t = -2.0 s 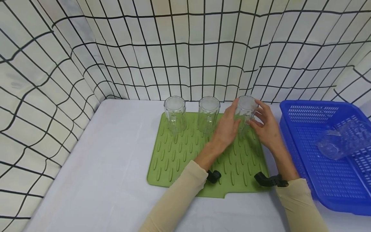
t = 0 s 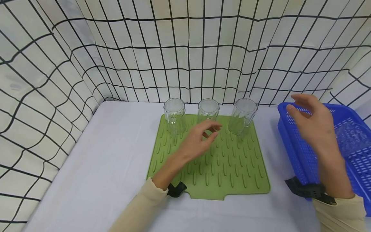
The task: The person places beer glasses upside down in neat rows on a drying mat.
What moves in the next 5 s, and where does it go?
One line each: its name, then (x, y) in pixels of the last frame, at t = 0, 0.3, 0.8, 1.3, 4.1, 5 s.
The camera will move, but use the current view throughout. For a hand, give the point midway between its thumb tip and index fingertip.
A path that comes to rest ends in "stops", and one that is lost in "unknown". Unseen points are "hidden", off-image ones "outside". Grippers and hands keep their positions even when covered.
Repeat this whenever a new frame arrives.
clear beer glass with handle: (347, 140) (347, 140) (347, 140) (347, 140) (321, 126) (311, 106)
left hand: (213, 130) (202, 136) (188, 142) (173, 144) (163, 150) (163, 149)
right hand: (283, 99) (292, 101) (309, 106) (322, 113) (334, 122) (324, 110)

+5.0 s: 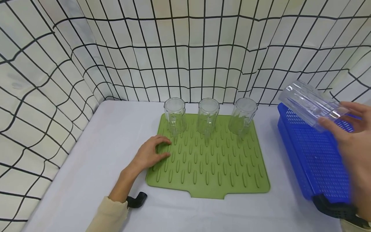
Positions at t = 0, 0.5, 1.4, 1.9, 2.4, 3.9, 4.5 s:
clear beer glass with handle: (311, 106) (300, 101) (250, 106) (232, 111) (227, 113) (203, 118) (196, 122)
left hand: (163, 148) (160, 132) (188, 111) (203, 105) (202, 105) (185, 111) (180, 117)
right hand: (324, 109) (308, 110) (257, 122) (241, 126) (235, 126) (204, 116) (196, 120)

